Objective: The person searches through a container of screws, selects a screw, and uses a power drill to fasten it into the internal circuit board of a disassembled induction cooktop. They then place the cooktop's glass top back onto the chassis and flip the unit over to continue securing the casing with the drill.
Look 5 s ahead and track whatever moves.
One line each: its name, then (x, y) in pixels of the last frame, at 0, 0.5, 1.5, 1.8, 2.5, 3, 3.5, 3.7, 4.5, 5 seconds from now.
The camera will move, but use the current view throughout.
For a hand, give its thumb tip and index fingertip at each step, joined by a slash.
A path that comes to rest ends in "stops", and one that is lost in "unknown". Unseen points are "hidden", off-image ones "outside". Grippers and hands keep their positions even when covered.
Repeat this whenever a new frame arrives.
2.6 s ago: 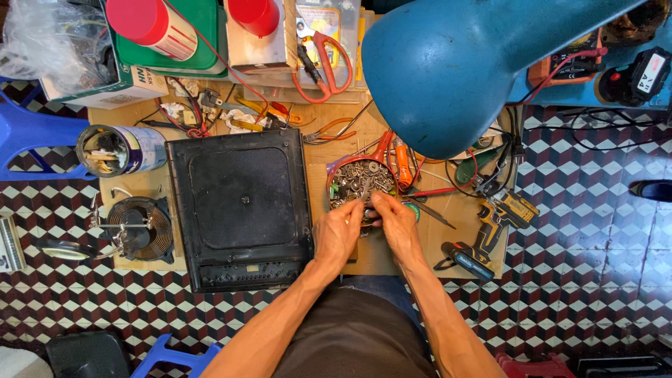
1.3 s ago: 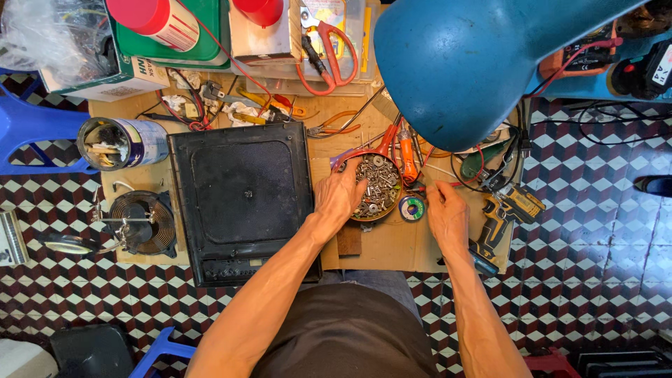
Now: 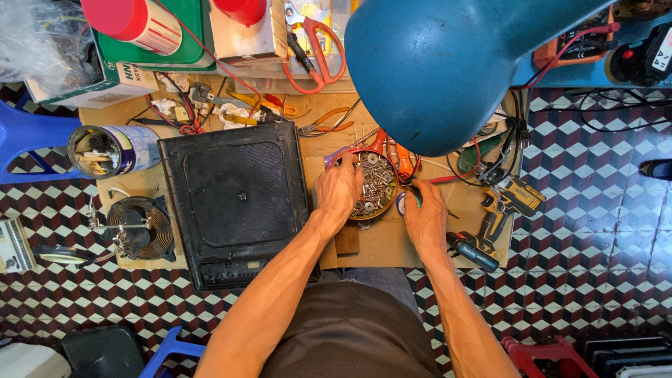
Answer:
small white plastic piece: hidden hidden hidden (340, 196) (341, 199) (347, 199) (345, 201) (342, 199) (324, 219) (322, 211)
left hand: (360, 170)/(353, 160) (356, 174)/(351, 163) (357, 178)/(365, 176) (359, 181)/(369, 176) (366, 189)/(370, 175) (372, 192)/(370, 175) (371, 195)/(369, 181) (366, 191)/(366, 180) (339, 208)/(337, 203) (334, 197)/(335, 198)
right hand: (409, 192)/(415, 180) (406, 189)/(411, 177) (378, 182)/(371, 176) (376, 184)/(367, 181) (376, 186)/(372, 180) (385, 183)/(373, 184) (382, 185)/(370, 188) (389, 182)/(372, 186) (380, 195)/(379, 188) (377, 171)/(374, 153)

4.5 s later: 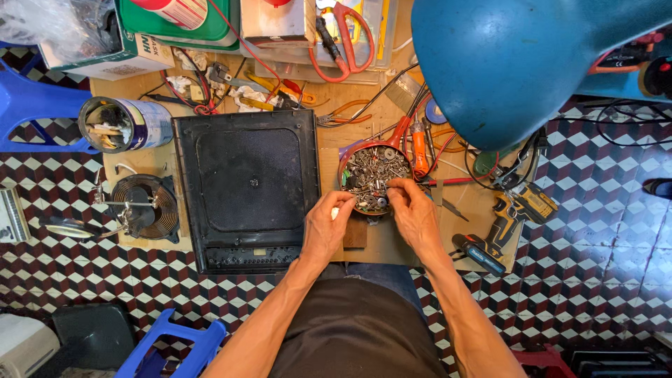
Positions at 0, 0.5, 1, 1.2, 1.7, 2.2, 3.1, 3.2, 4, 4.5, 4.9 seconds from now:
small white plastic piece: (335, 212) (331, 204) (336, 205) (337, 204) (336, 207) (337, 207) (339, 204) stops
left hand: (351, 202)/(349, 197) (345, 190)/(346, 191) stops
right hand: (392, 192)/(392, 185) (391, 168)/(389, 150) (389, 165)/(391, 150) (384, 170)/(384, 159) (367, 191)/(368, 180) (381, 179)/(387, 161) (375, 187)/(372, 179) (388, 176)/(384, 168) (384, 164)/(383, 145) (380, 174)/(372, 159) (378, 178)/(372, 166)

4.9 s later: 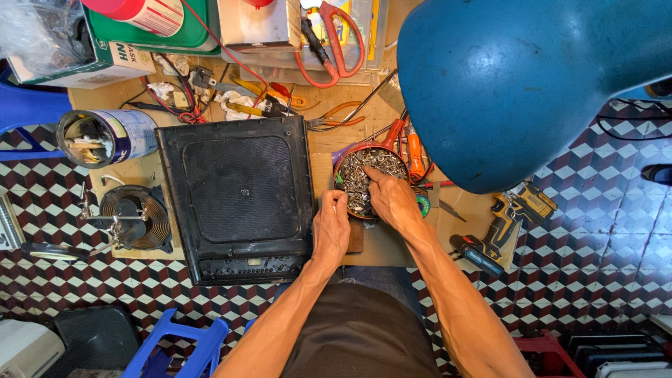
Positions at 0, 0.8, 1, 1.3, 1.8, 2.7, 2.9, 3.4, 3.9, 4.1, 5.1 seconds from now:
right hand: (374, 181)/(367, 168) (384, 170)/(381, 156) (386, 166)/(389, 157) (377, 172)/(367, 157) (380, 182)/(373, 170) (379, 184)/(374, 165) (367, 180)/(361, 160) (363, 183)/(362, 170) (375, 192)/(376, 178) (355, 184)/(351, 169) (359, 178)/(347, 159)

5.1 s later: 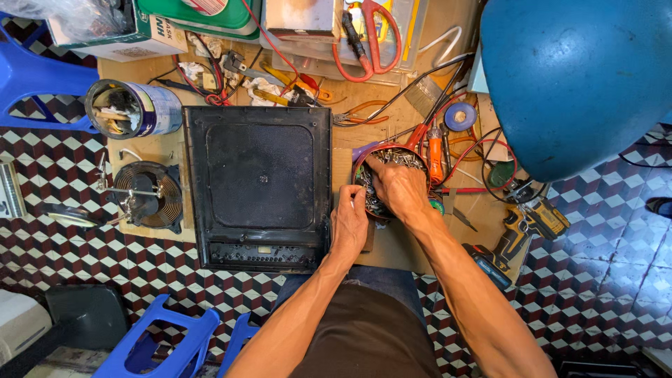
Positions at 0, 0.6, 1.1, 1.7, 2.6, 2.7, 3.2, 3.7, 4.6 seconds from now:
right hand: (376, 176)/(367, 156) (393, 176)/(392, 164) (401, 185)/(396, 172) (392, 182)/(391, 173) (396, 175)/(390, 162) (396, 173)/(389, 161) (397, 193)/(388, 173) (402, 197)/(394, 178) (401, 179)/(394, 161)

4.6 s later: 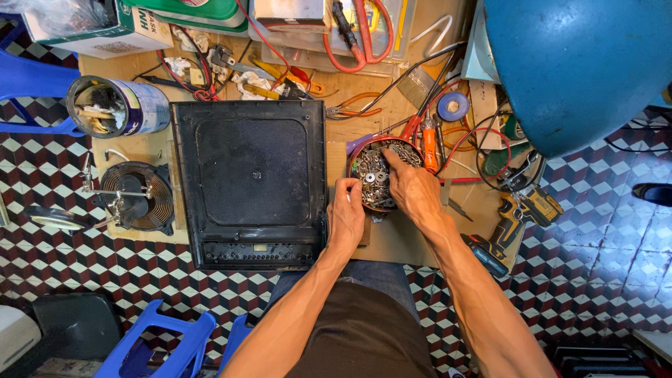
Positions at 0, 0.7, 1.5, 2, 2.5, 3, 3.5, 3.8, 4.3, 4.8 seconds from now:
right hand: (395, 171)/(388, 154) (382, 161)/(378, 154) (392, 162)/(388, 149) (379, 164)/(377, 157) (374, 163)/(376, 159) (386, 167)/(388, 166) (394, 170)/(389, 173) (400, 173)/(394, 173) (404, 172)/(403, 176) (373, 189)/(369, 182)

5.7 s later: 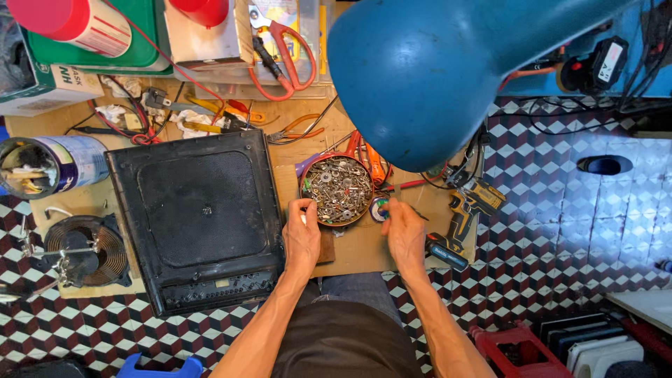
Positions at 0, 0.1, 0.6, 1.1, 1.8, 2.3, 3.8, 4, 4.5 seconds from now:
metal tweezers: (338, 143) (338, 143) hidden hidden (398, 205) (367, 200) hidden hidden hidden
left hand: (313, 205)/(308, 205) (310, 206)/(306, 204) (335, 224)/(334, 220) (337, 222)/(333, 219) (302, 220)/(304, 224) (327, 226)/(322, 221) (333, 225)/(333, 217) stops
right hand: (393, 202)/(383, 211) (396, 215)/(390, 215) (323, 135)/(331, 137) (331, 119)/(340, 122) (437, 170)/(435, 166) (375, 206)/(372, 209) (350, 184)/(362, 181) (352, 183)/(364, 182) (369, 197)/(378, 195)

